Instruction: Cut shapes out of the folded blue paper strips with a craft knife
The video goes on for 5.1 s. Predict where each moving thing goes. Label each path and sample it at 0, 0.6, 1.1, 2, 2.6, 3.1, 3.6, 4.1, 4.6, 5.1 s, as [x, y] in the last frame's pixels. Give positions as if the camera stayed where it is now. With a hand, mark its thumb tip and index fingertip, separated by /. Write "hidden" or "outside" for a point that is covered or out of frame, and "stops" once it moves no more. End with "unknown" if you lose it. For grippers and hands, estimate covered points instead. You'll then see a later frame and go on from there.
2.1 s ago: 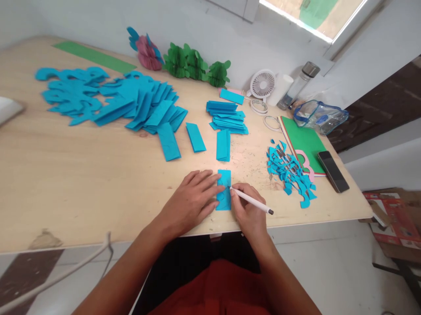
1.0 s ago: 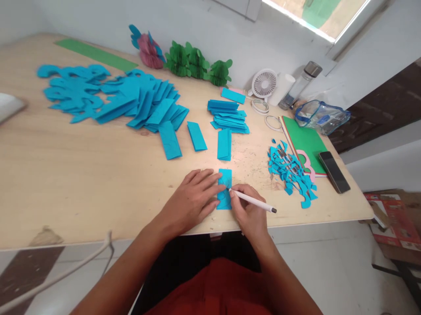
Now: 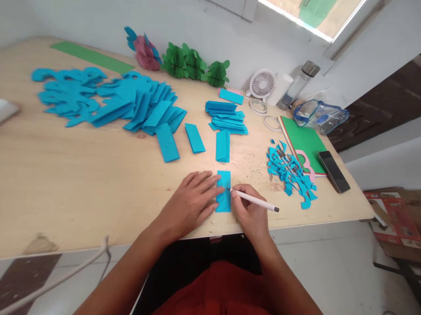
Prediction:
white pen-shaped craft tool: [255, 200] [254, 200] [253, 198] [252, 197] [251, 195] [250, 192] [248, 191] [245, 188] [241, 184] [239, 181]
right hand: [234, 193]/[230, 193] [235, 191]/[230, 191] [235, 189]/[230, 190] [234, 188]/[229, 189] [233, 187]/[229, 188] [232, 185]/[227, 185] [230, 183]/[226, 184] [229, 181]/[224, 181] [225, 177]/[221, 179] [223, 176]/[219, 176]

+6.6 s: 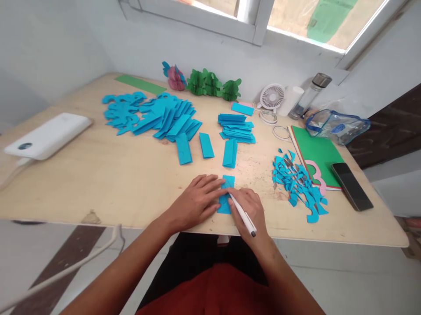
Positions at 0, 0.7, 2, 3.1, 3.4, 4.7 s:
white pen-shaped craft tool: [243, 214] [245, 220] [238, 229] [244, 191] stops
right hand: [231, 199]/[224, 190] [233, 199]/[225, 190] [227, 209]/[220, 198] [227, 185]/[225, 186] stops

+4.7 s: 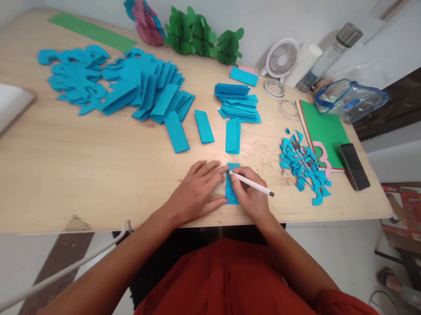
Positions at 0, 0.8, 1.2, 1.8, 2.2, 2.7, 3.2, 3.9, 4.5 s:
white pen-shaped craft tool: [252, 184] [255, 187] [256, 189] [257, 191] [256, 191] [256, 193] [256, 193] [255, 193] [255, 186]
right hand: [235, 176]/[230, 177] [237, 179]/[233, 180] [238, 181]/[234, 182] [238, 182]/[235, 183] [239, 182]/[235, 183] [239, 182]/[235, 184] [239, 183]/[235, 185] [237, 184]/[234, 186] [234, 181]/[232, 184]

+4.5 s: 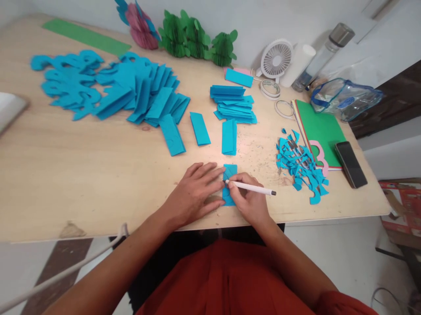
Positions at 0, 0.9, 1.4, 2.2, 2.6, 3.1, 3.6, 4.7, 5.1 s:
white pen-shaped craft tool: [251, 187] [254, 205] [251, 204] [251, 205] [250, 205] [251, 206] [252, 208] [256, 209] [257, 209]
right hand: [231, 182]/[229, 186] [233, 195]/[229, 197] [232, 194]/[227, 196] [232, 194]/[228, 196] [232, 194]/[227, 196] [233, 194]/[229, 196] [235, 195]/[230, 196] [237, 196]/[233, 198] [237, 196]/[234, 198]

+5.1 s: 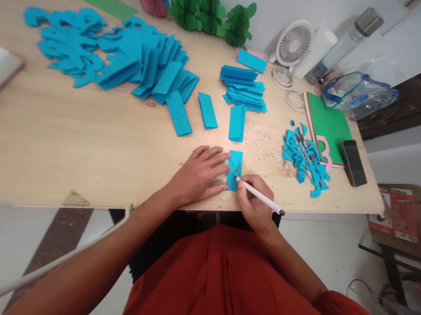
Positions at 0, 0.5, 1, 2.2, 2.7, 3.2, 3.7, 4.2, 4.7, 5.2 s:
white pen-shaped craft tool: [261, 196] [262, 196] [262, 196] [263, 196] [261, 196] [270, 192] [266, 201] [261, 203] [262, 199] [271, 198]
blue curved paper template: [233, 173] [233, 173] [233, 173] [233, 173] [233, 173] [233, 173] [233, 173] [233, 173] [239, 177] [251, 170]
left hand: [226, 184]/[228, 174] [225, 184]/[228, 174] [226, 184]/[228, 174] [226, 184]/[228, 174] [226, 185]/[228, 174] [226, 185]/[229, 174] [225, 175]/[230, 171] [229, 173]/[230, 174] [240, 178]/[239, 180] [227, 155]/[228, 149]
right hand: [242, 182]/[239, 184] [242, 182]/[239, 185] [242, 183]/[239, 187] [241, 184]/[239, 187] [238, 185]/[236, 188] [245, 182]/[242, 183] [254, 183]/[247, 175] [254, 184]/[246, 175] [249, 185]/[249, 176] [256, 183]/[257, 175]

